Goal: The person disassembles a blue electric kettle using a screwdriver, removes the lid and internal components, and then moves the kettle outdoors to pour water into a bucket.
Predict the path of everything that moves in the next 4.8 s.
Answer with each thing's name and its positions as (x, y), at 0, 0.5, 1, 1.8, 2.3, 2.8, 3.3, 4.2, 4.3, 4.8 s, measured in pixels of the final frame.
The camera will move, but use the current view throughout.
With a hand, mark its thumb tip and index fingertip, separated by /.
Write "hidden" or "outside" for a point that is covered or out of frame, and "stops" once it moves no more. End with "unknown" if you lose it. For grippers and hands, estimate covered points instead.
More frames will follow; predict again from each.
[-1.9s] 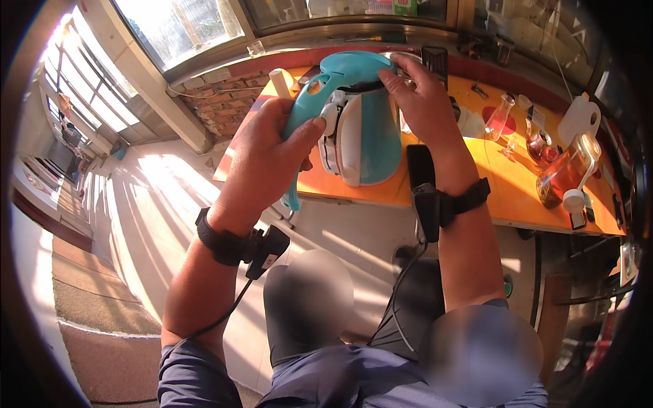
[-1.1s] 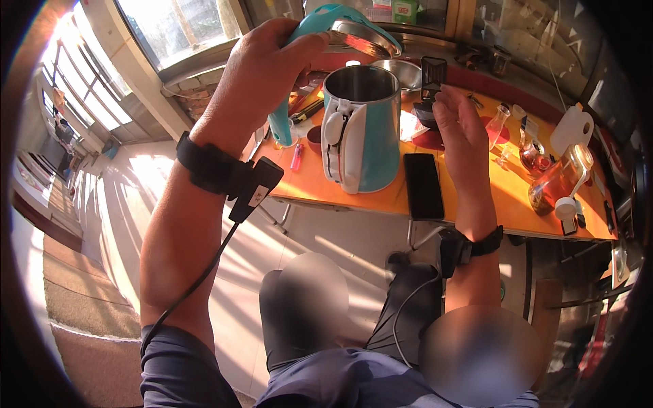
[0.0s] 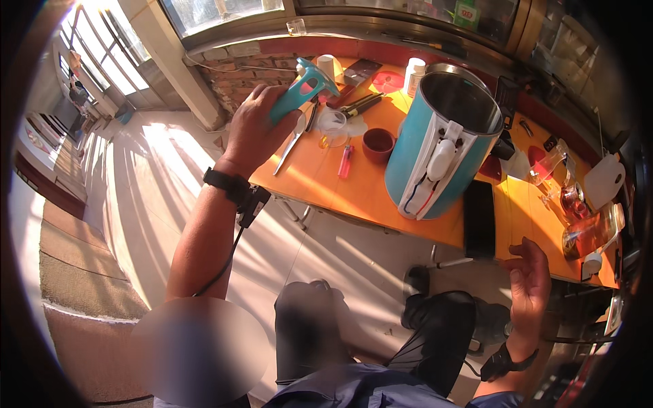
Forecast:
blue kettle lid with handle cover: (303, 88) (344, 80) (359, 82) (355, 94) stops
small white switch cap: (441, 160) (441, 160) (441, 160) (441, 160) (441, 160) (438, 157) (438, 157) (434, 161) (431, 159) (377, 235)
left hand: (295, 114)/(287, 94) (336, 88)/(343, 75) (348, 90)/(352, 88) (355, 131)/(359, 119) (427, 179)/(415, 158) (430, 176)/(430, 134) (421, 179)/(435, 135) (413, 180)/(430, 136) (410, 181)/(429, 136) (374, 258)/(369, 188)
right hand: (511, 272)/(525, 239) (503, 288)/(515, 256) (501, 292)/(513, 260) (476, 260)/(486, 231) (430, 211)/(445, 181) (418, 204)/(424, 184) (415, 202)/(422, 186) (412, 198)/(420, 181) (412, 198)/(420, 180) (414, 201)/(421, 186)

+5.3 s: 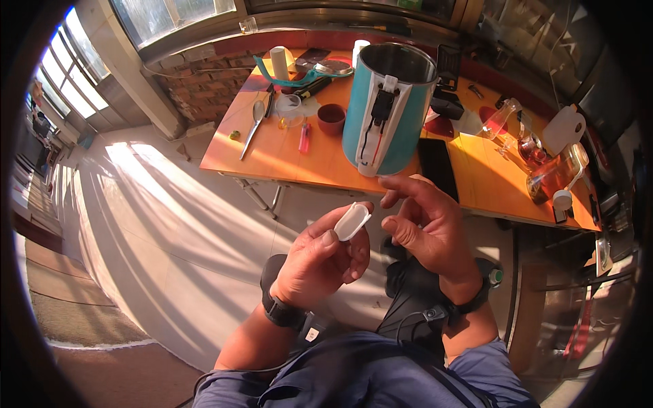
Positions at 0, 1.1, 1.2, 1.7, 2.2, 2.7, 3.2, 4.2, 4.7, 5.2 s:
blue electric kettle body: (388, 108) (388, 108) (388, 108) (388, 108) (388, 108) (388, 108) (396, 106) (391, 107) (390, 93) (361, 94)
small white switch cap: (352, 221) (406, 245) (445, 216) (479, 163) stops
left hand: (326, 230)/(365, 203) (364, 250)/(403, 240) (357, 251)/(392, 235) (328, 233)/(358, 220) (337, 227)/(354, 217) (367, 170)/(344, 138) (386, 190)/(367, 151) (380, 178)/(374, 168) (384, 165)/(373, 152) (339, 201)/(321, 186)
right hand: (382, 224)/(384, 182) (412, 255)/(416, 229) (444, 226)/(449, 206) (476, 168)/(481, 160) (498, 168)/(503, 160) (485, 152)/(485, 148) (448, 113)/(444, 101) (497, 155)/(483, 151) (511, 146)/(497, 140) (503, 117)/(485, 111)

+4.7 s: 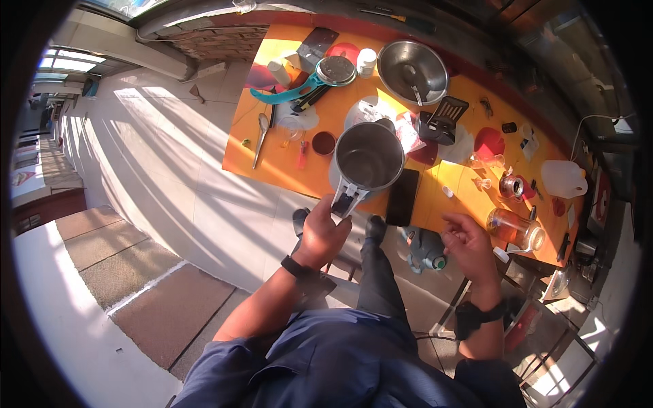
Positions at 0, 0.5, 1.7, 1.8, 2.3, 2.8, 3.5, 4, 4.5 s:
blue electric kettle body: (367, 160) (328, 202) (84, 193) (81, 182) (70, 158) (65, 153) (64, 112) (72, 75) (85, 47)
metal-framed glass door: hidden hidden hidden hidden (106, 46) (106, 46) (106, 46) (110, 29) (129, 5)
left hand: (346, 219)/(343, 203) (308, 258)/(301, 248) (98, 216)/(95, 214) (93, 206)/(91, 205) (75, 174)/(75, 173) (68, 165)/(68, 165) (65, 123)/(65, 123) (71, 84)/(72, 83) (83, 54)/(84, 53)
right hand: (442, 237)/(443, 218) (434, 232)/(432, 211) (90, 142)/(94, 137) (84, 137)/(88, 133) (66, 116)/(69, 113) (62, 90)/(64, 88) unknown

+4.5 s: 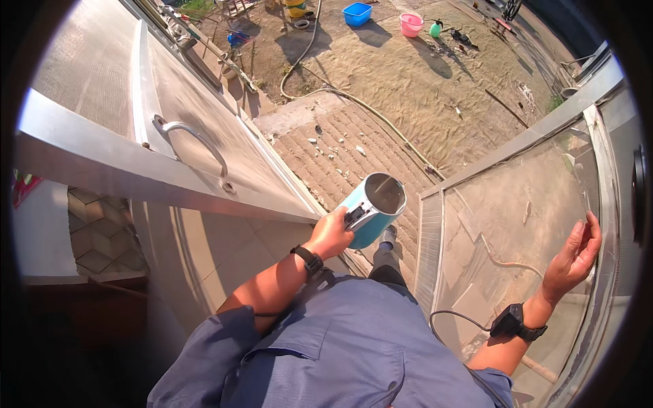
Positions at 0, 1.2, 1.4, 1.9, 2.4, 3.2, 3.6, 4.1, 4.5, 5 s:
blue electric kettle body: (372, 208) (318, 91) (310, 82) (296, 58) (283, 52) (283, 63) (285, 65) (285, 66) (284, 66) (278, 67)
left hand: (350, 231)/(348, 217) (315, 102)/(311, 102) (309, 89)/(305, 90) (295, 61)/(291, 63) (284, 52)/(280, 56) (285, 62)/(282, 67) (287, 63)/(283, 68) (287, 64)/(283, 69) (285, 65)/(281, 69) (280, 66)/(275, 70)
right hand: (579, 225)/(588, 213) (453, 87)/(453, 82) (427, 63)/(426, 59) (380, 45)/(381, 46) (349, 33)/(350, 35) (324, 37)/(322, 37) stops

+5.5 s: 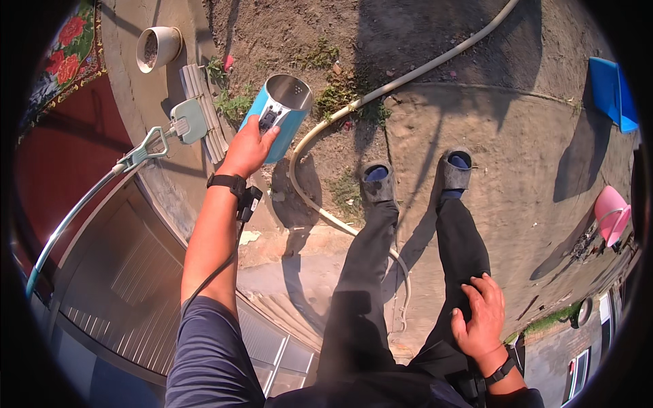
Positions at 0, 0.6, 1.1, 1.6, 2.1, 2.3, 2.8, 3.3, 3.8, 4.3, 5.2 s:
blue electric kettle body: (279, 114) (277, 97) (286, 85) (278, 87) (274, 90) (276, 94) (294, 119) (308, 132) (314, 131) (314, 134) (318, 144)
left hand: (277, 128)/(262, 122) (281, 96)/(261, 94) (290, 84)/(270, 80) (283, 87)/(263, 81) (279, 91)/(260, 85) (280, 94)/(260, 89) (297, 127)/(278, 121) (321, 142)/(300, 136) (329, 141)/(307, 134) (330, 143)/(308, 137) (336, 152)/(313, 146)

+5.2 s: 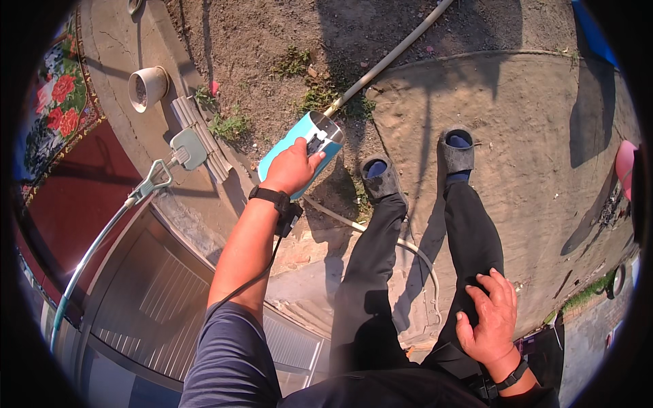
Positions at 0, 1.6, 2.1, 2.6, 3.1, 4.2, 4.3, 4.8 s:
blue electric kettle body: (304, 150) (278, 215) (207, 280) hidden hidden hidden hidden hidden
left hand: (322, 155)/(300, 153) (279, 258)/(269, 248) (231, 344)/(221, 325) unknown
right hand: (463, 317)/(471, 291) (460, 317)/(474, 293) (542, 325)/(553, 304) unknown

